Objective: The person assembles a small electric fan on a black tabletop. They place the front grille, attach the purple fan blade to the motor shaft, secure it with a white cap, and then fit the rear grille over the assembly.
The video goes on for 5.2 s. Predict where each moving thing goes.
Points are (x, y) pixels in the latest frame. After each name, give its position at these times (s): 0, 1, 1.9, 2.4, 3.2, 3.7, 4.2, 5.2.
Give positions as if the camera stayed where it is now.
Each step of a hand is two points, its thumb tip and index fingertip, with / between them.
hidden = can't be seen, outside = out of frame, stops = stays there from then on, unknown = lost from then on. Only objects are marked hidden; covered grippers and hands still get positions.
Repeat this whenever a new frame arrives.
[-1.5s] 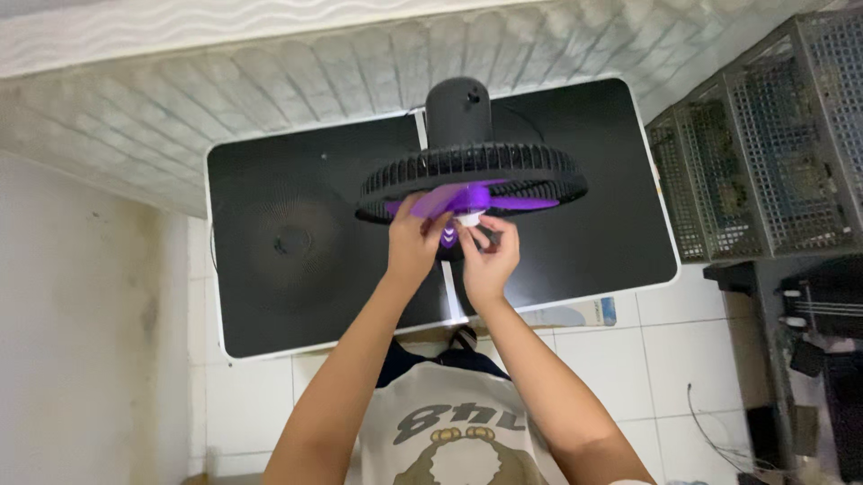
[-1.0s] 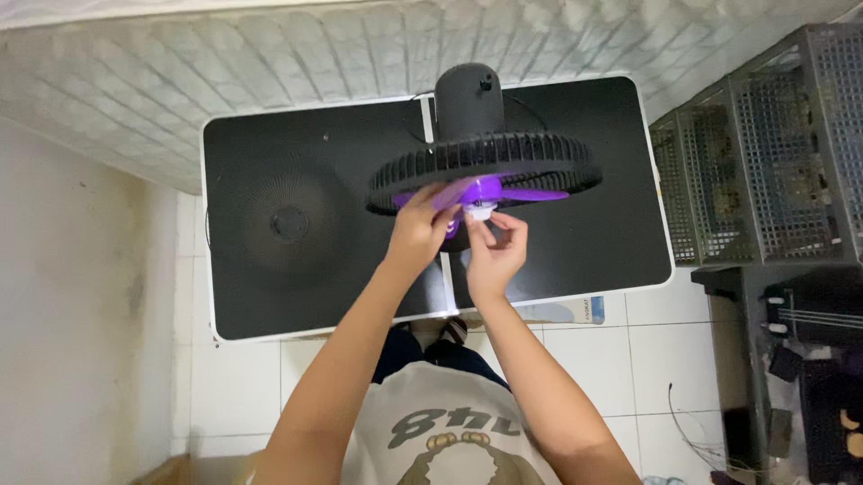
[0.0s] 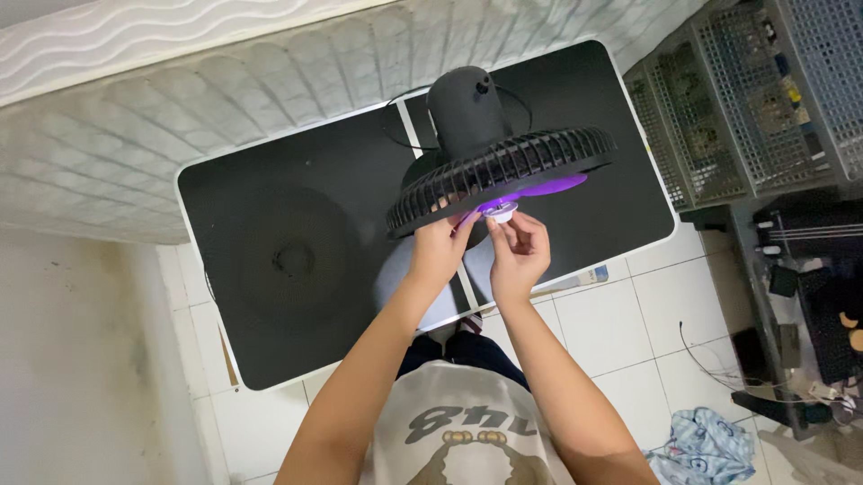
white blade cap: (502, 212) (487, 199) (479, 195) (483, 195) (488, 189) (486, 194) stops
purple fan blade: (499, 198) (486, 184) (484, 177) (482, 178) (490, 176) stops
black fan body with rear grille: (485, 147) (478, 135) (476, 127) (496, 134) (491, 121) (494, 124) (488, 128) (488, 128)
left hand: (475, 214)/(475, 200) (470, 197)/(455, 184) (468, 189)/(453, 174) (466, 222)/(450, 229) (490, 96)/(483, 106) (502, 86)/(490, 57) (500, 108)/(477, 67) (497, 102)/(482, 73)
right hand: (491, 224)/(509, 217) (497, 202)/(483, 200) (491, 203)/(482, 200) (479, 205)/(493, 198) (498, 194)/(485, 199) (502, 194)/(504, 195) (487, 202)/(493, 203) (484, 213)/(481, 199)

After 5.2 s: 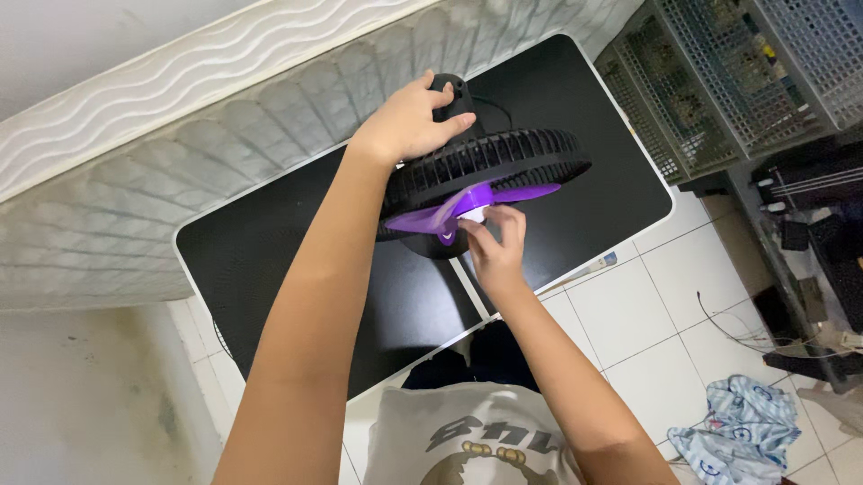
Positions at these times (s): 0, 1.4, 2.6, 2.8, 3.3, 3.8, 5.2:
left hand: (468, 121)/(451, 90) (452, 119)/(441, 93) (454, 119)/(446, 94) (453, 119)/(445, 93) (452, 120)/(445, 92) (453, 119)/(445, 93) (484, 249)/(495, 229)
right hand: (468, 231)/(463, 219) (468, 229)/(482, 219) (481, 220)/(487, 213) (472, 223)/(493, 215) (484, 220)/(488, 219) (526, 212)/(521, 215) (478, 218)/(467, 216)

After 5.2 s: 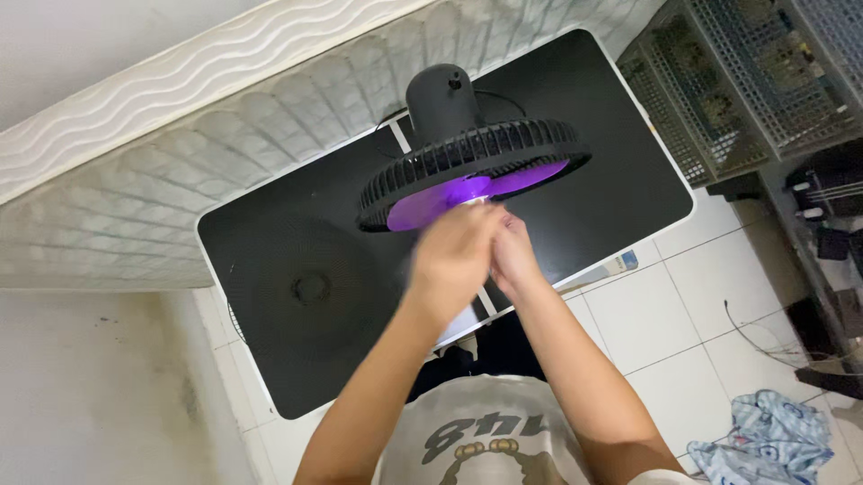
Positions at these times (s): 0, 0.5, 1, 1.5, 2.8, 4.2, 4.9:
left hand: (481, 235)/(492, 215) (486, 211)/(495, 185) (467, 206)/(470, 188) (459, 204)/(458, 193) (449, 210)/(444, 206) (444, 210)/(439, 207) (443, 212)/(438, 210)
right hand: (482, 211)/(471, 210) (473, 217)/(489, 216) (480, 208)/(465, 215) (478, 208)/(465, 215) (473, 214)/(461, 220) (459, 222)/(480, 215) (482, 209)/(462, 217)

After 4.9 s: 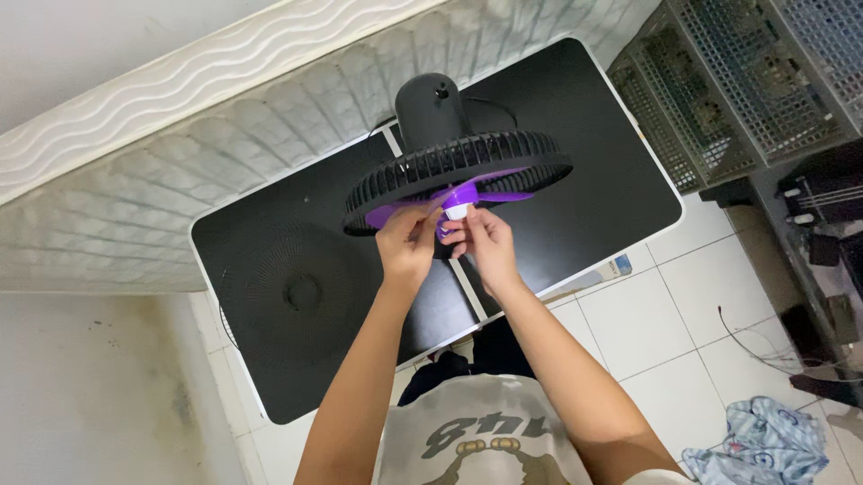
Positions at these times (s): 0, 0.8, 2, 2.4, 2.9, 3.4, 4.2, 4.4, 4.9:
white blade cap: (457, 212) (458, 210) (455, 214) (455, 214) (457, 233) stops
purple fan blade: (456, 195) (456, 192) (455, 195) (454, 198) (451, 219) stops
black wire front grille: (302, 291) (302, 291) (302, 291) (302, 291) (302, 291) (302, 291) (309, 296) (310, 291) (280, 323)
black fan body with rear grille: (444, 147) (443, 149) (445, 153) (442, 149) (442, 166) stops
left hand: (434, 212)/(429, 210) (436, 210)/(429, 211) (439, 211)/(434, 214) (439, 209)/(433, 210) (416, 273)/(409, 268) (327, 366)/(333, 367) (291, 379)/(294, 376) (285, 380)/(289, 377) (272, 360)/(273, 352)
right hand: (472, 209)/(453, 218) (451, 215)/(464, 215) (449, 217)/(461, 212) (443, 226)/(461, 213) (457, 263)/(469, 252) (418, 333)/(415, 312) (374, 344)/(363, 338) (364, 344)/(352, 341) (340, 304)/(345, 306)

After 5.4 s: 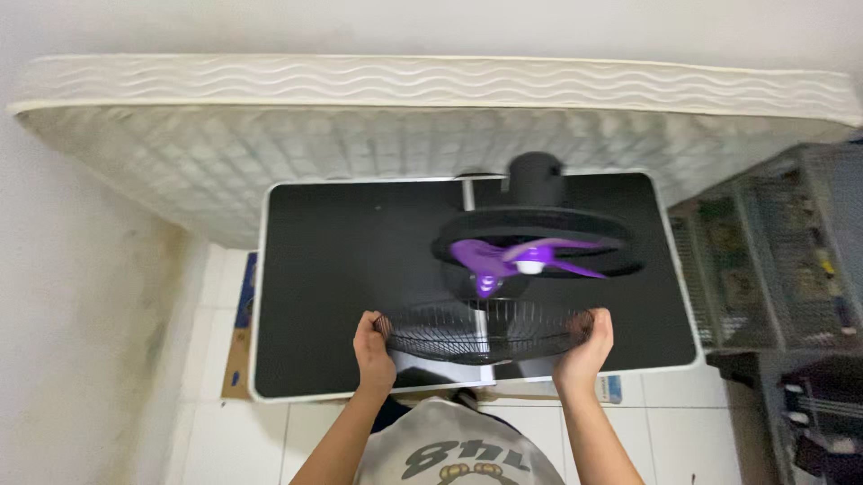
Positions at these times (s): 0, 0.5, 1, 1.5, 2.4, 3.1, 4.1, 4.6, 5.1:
black wire front grille: (483, 333) (554, 323) (545, 295) (540, 288) (537, 272) (543, 272) (548, 269) (533, 274) (527, 272)
left hand: (373, 329)/(385, 327) (456, 300)/(445, 280) (466, 281)/(426, 222) (462, 287)/(427, 229) (473, 283)/(432, 228) (477, 287)/(432, 235) (530, 258)/(481, 204) (429, 246)/(463, 230) (435, 244)/(463, 227)
right hand: (601, 312)/(580, 322) (602, 345)/(656, 313) (607, 328)/(638, 309) (608, 322)/(635, 298) (602, 290)/(642, 265) (609, 279)/(639, 247) (604, 278)/(632, 245) (616, 285)/(638, 237) (670, 280)/(650, 234)

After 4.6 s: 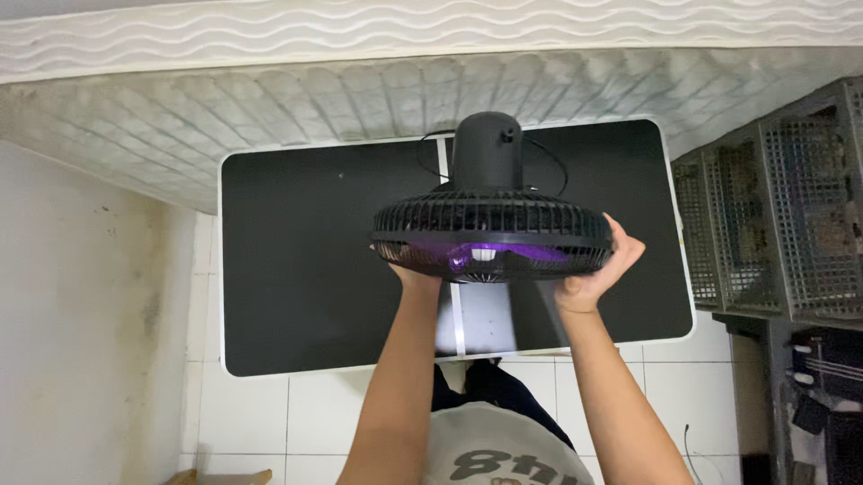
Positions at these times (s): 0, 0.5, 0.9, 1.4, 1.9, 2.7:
black wire front grille: (485, 260) (481, 257) (466, 271) (467, 265) (474, 267) (474, 267)
black fan body with rear grille: (488, 193) (483, 189) (466, 203) (464, 196) (476, 203) (476, 203)
left hand: (383, 224)/(422, 204) (389, 222)/(421, 201) (371, 242)/(398, 221) (355, 253)/(395, 219) (391, 279)/(343, 201) (413, 335)/(127, 325)
right hand: (568, 280)/(606, 217) (635, 271)/(623, 210) (575, 251)/(537, 216) (567, 231)/(529, 200) (673, 250)/(625, 192) (674, 243)/(714, 167)

